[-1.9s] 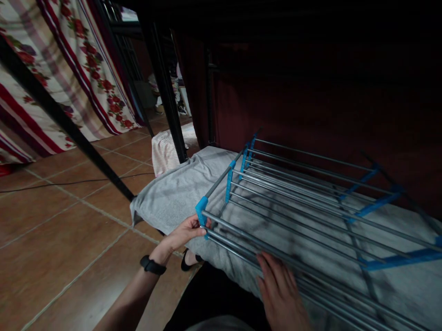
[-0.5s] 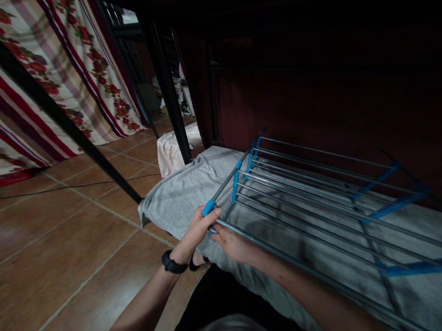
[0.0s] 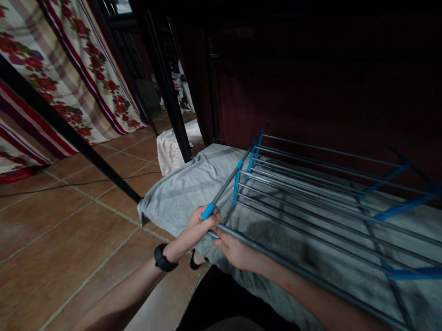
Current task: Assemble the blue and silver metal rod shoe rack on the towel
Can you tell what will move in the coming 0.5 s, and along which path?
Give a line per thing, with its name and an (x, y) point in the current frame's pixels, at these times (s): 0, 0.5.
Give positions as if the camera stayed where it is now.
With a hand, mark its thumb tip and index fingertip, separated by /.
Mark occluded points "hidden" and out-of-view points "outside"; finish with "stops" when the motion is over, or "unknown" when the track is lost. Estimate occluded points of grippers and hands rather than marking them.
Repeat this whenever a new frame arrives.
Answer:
blue and silver metal shoe rack: (314, 211) (305, 207)
silver metal rod: (295, 279) (284, 273)

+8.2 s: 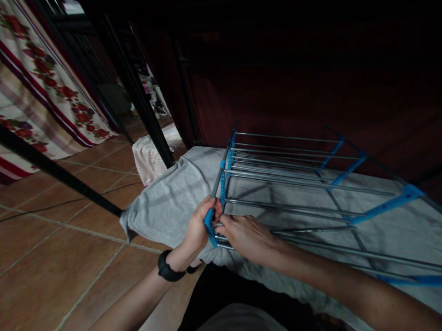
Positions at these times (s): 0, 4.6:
left hand: (216, 199)/(220, 209) (199, 176)/(208, 180)

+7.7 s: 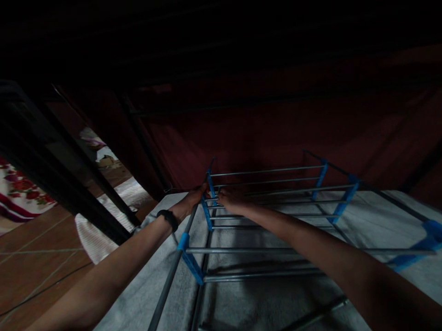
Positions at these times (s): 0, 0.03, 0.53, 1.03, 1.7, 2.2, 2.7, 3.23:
blue and silver metal shoe rack: (280, 234) (279, 234) (278, 234) (276, 234) (278, 235) (278, 238) (289, 254) (318, 266)
right hand: (217, 202)/(218, 202) (217, 202)/(218, 201) (217, 197)/(218, 198) (218, 197)/(218, 198) (216, 198)/(218, 200) (214, 200)/(215, 196) (420, 199)/(404, 198) outside

